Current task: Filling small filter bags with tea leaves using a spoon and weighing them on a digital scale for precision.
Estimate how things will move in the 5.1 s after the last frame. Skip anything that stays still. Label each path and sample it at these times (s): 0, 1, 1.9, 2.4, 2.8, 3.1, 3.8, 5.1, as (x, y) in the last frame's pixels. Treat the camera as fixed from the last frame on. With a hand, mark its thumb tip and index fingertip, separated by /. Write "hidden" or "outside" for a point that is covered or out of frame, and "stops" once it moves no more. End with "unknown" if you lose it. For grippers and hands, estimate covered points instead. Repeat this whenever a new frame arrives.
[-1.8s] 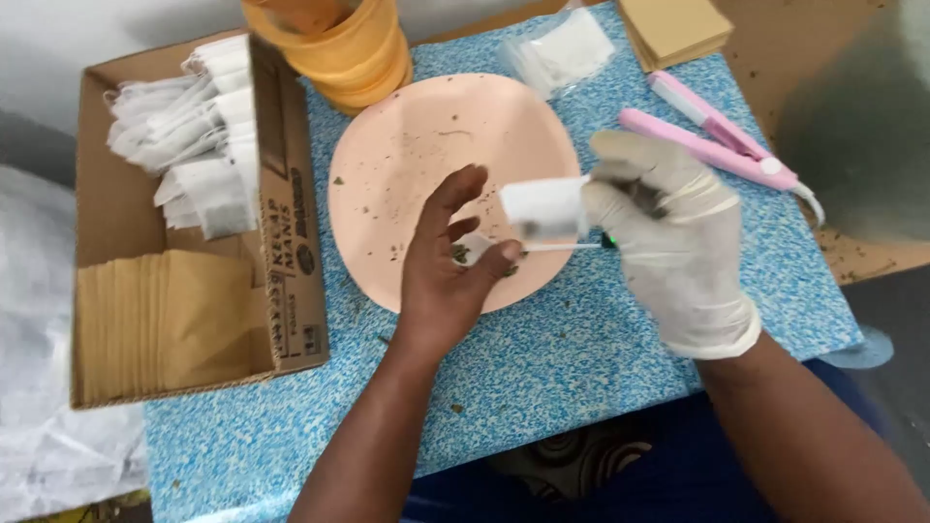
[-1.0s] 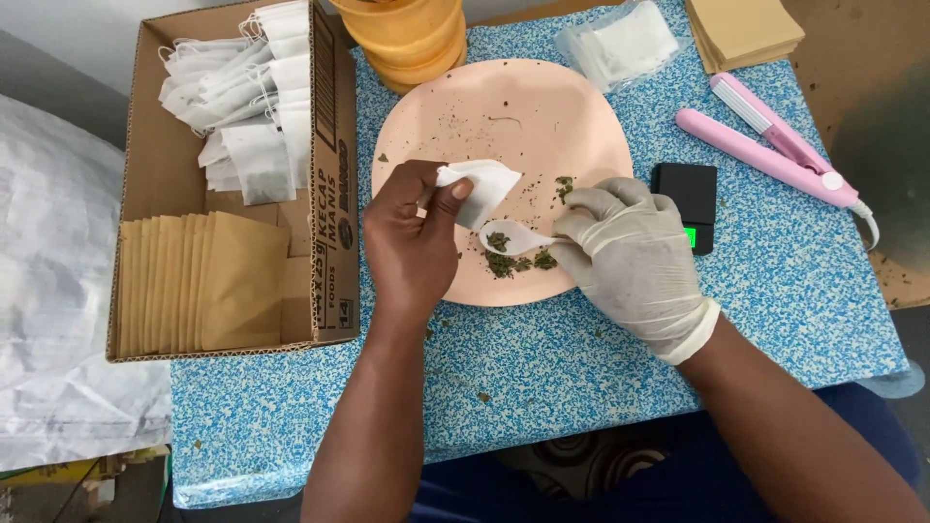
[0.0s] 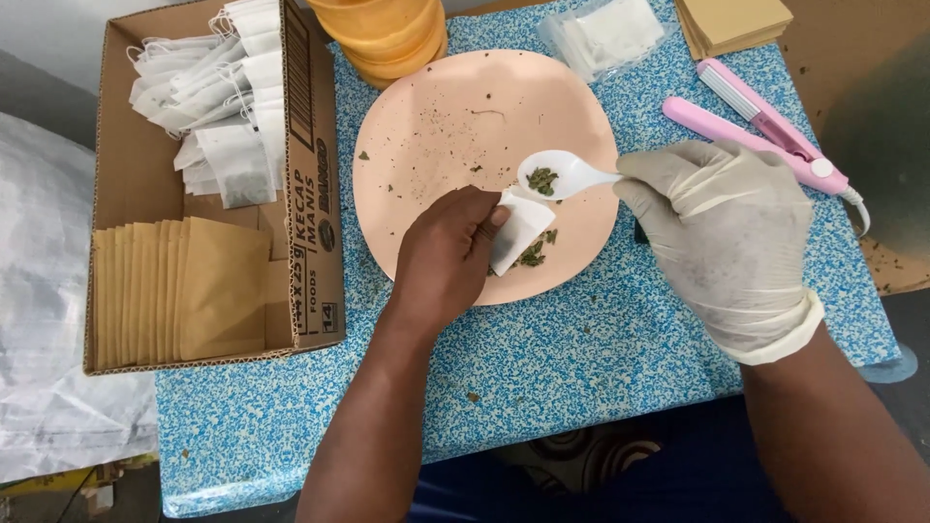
white filter bag with tea leaves: (519, 231) (523, 229) (485, 195) (526, 204) (518, 205) (518, 206) (520, 207) (535, 218)
white plastic spoon: (610, 177) (598, 183) (539, 233) (555, 231) (569, 229) stops
left hand: (495, 212)/(501, 222) (499, 211)/(504, 225) (454, 186)/(486, 186) (525, 213)/(528, 188) (518, 214)/(517, 192) (519, 215)/(516, 188) (521, 217)/(518, 191) (540, 227)/(535, 202)
right hand: (618, 173)/(623, 158) (609, 181)/(614, 167) (544, 222)/(550, 214) (546, 222)/(550, 212) (689, 166)/(669, 180) (695, 185)/(680, 151) (693, 189)/(669, 155) (701, 187)/(673, 165)

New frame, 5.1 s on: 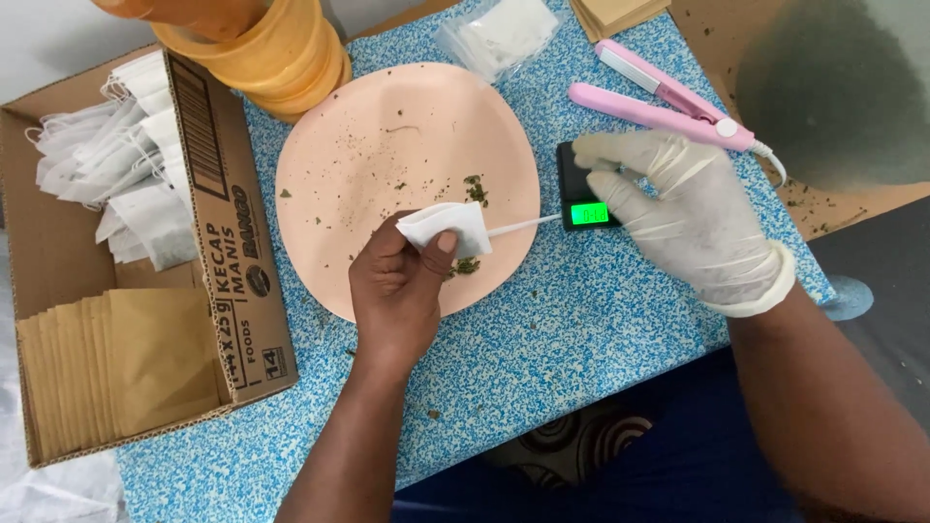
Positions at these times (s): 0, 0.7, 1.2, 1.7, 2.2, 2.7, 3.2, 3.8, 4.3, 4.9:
white filter bag with tea leaves: (446, 230) (466, 240) (639, 104) (591, 147) (593, 152) stops
left hand: (450, 239)/(446, 213) (473, 255)/(466, 228) (461, 246)/(458, 223) stops
right hand: (597, 172)/(568, 154) (489, 256)/(478, 227) (638, 130)/(643, 94) (614, 162)/(602, 158) (613, 167)/(613, 122) (636, 137)/(655, 103) (659, 113)/(660, 95) (656, 115)/(661, 97) (659, 114)/(660, 100) (651, 118)/(659, 98)

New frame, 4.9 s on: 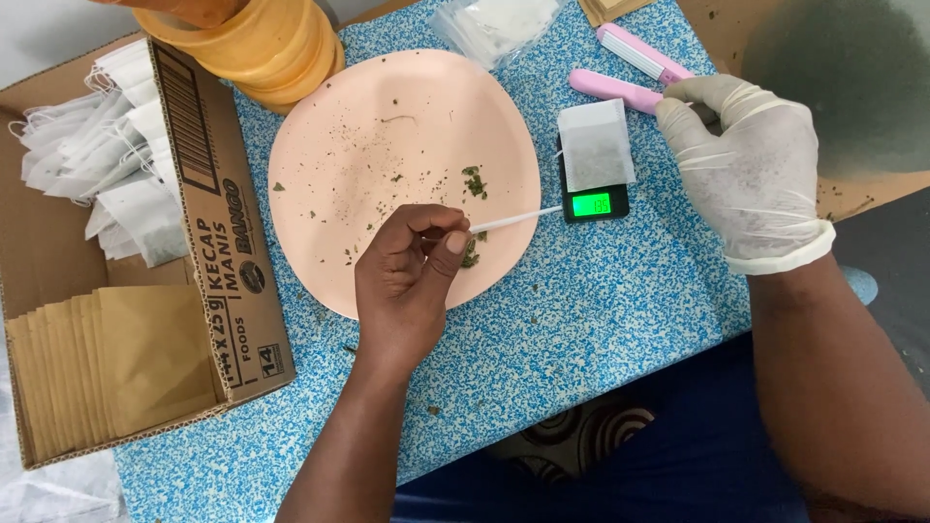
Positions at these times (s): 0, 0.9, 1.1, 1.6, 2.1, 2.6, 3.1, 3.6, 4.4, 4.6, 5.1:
left hand: (460, 237)/(458, 218) (463, 240)/(462, 220) (466, 239)/(463, 221) (464, 239)/(466, 221) (466, 240)/(467, 221) (468, 241)/(469, 221) (470, 243)/(469, 221) (470, 242)/(471, 223) (473, 244)/(472, 223) (475, 245)/(476, 226) (477, 247)/(478, 227)
right hand: (656, 105)/(665, 83) (655, 112)/(656, 94) (644, 125)/(647, 105) (625, 140)/(626, 131) (622, 142)/(625, 127) stops

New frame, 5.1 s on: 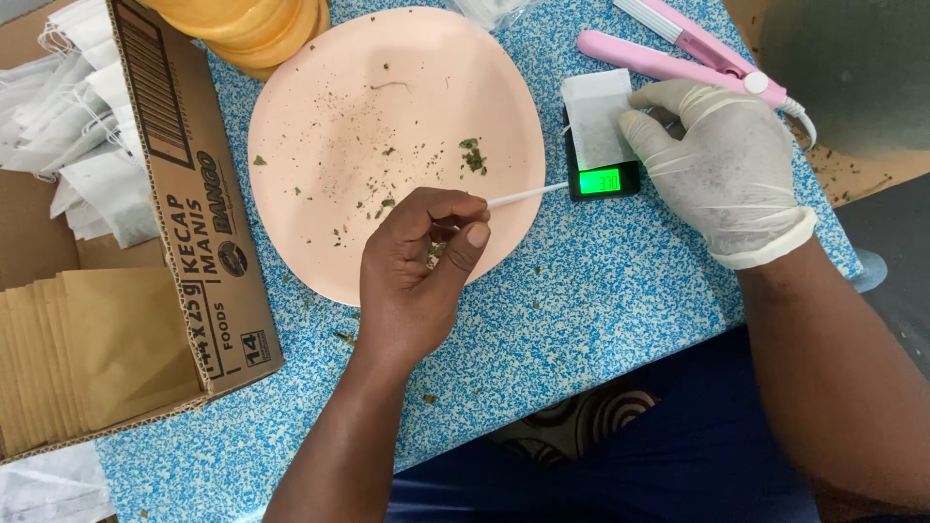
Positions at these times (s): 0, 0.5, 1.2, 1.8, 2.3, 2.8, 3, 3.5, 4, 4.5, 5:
left hand: (479, 228)/(480, 206) (484, 230)/(485, 209) (492, 234)/(493, 212) (492, 233)/(495, 213) (493, 233)/(494, 214) (494, 233)/(497, 214) (498, 235)/(500, 217) (499, 235)/(501, 218) (497, 234)/(499, 217) stops

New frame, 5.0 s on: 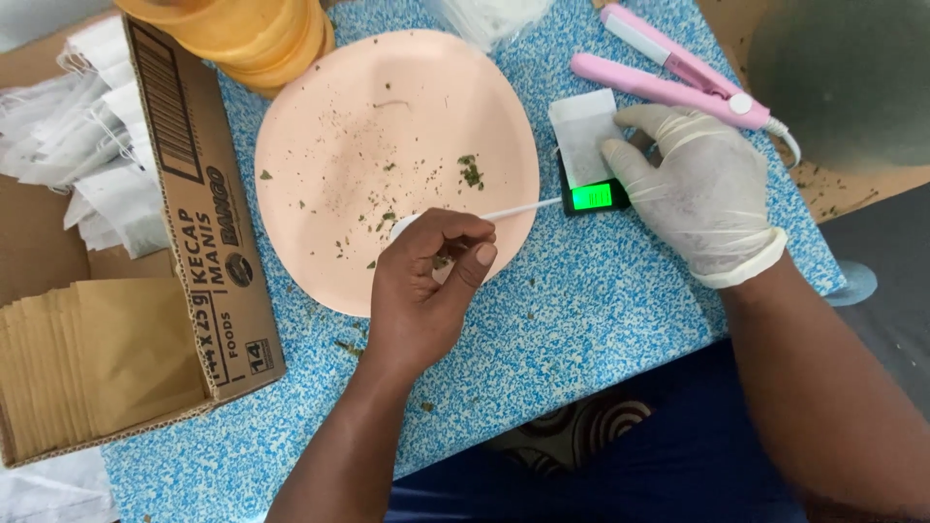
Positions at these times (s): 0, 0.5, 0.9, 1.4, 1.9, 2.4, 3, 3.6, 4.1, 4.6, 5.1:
white filter bag with tea leaves: (587, 138) (588, 137) (589, 139) (589, 138) (591, 138) (591, 138) (592, 138) (598, 132) (501, 206) (430, 197) (436, 200)
left hand: (486, 247)/(490, 230) (485, 245)/(487, 230) (473, 239)/(477, 221) (472, 237)/(476, 223) (472, 238)/(474, 222) (473, 238)/(477, 224) (475, 239)/(477, 223) (474, 239)/(478, 225) (497, 264)/(461, 179) (436, 227)/(426, 194) (442, 228)/(432, 192)
right hand: (611, 145)/(621, 118) (612, 143)/(625, 112) (612, 142)/(623, 112) (612, 143)/(625, 112) (627, 136)/(639, 97) (628, 132)/(640, 96) (619, 138)/(633, 100) (631, 140)/(621, 86) (527, 241)/(521, 223) (645, 129)/(622, 113) (612, 164)/(600, 160)

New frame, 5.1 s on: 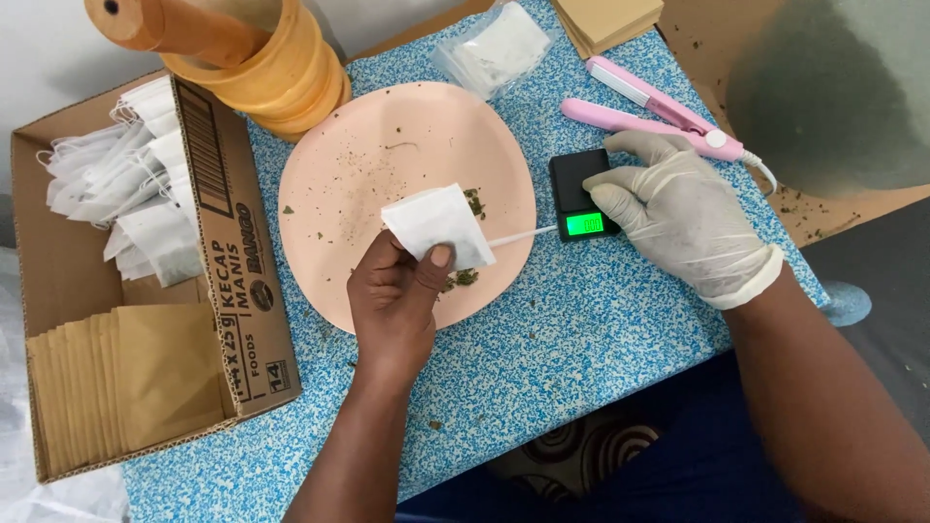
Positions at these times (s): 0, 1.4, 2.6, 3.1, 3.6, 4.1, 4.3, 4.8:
white filter bag with tea leaves: (439, 228) (442, 233) (457, 237) (491, 255) (485, 279) (515, 251) (602, 160) (596, 160)
left hand: (444, 253)/(435, 222) (449, 255)/(436, 222) (460, 261)/(454, 230) (494, 281)/(483, 246) (487, 285)/(486, 269) (471, 278)/(465, 257) (464, 269)/(460, 250) (470, 269)/(469, 252)
right hand: (597, 194)/(587, 191) (619, 184)/(608, 191) (610, 204)/(596, 189) (509, 274)/(500, 242) (507, 293)/(501, 270) (533, 260)/(536, 237) (618, 170)/(610, 127) (612, 165)/(607, 138)

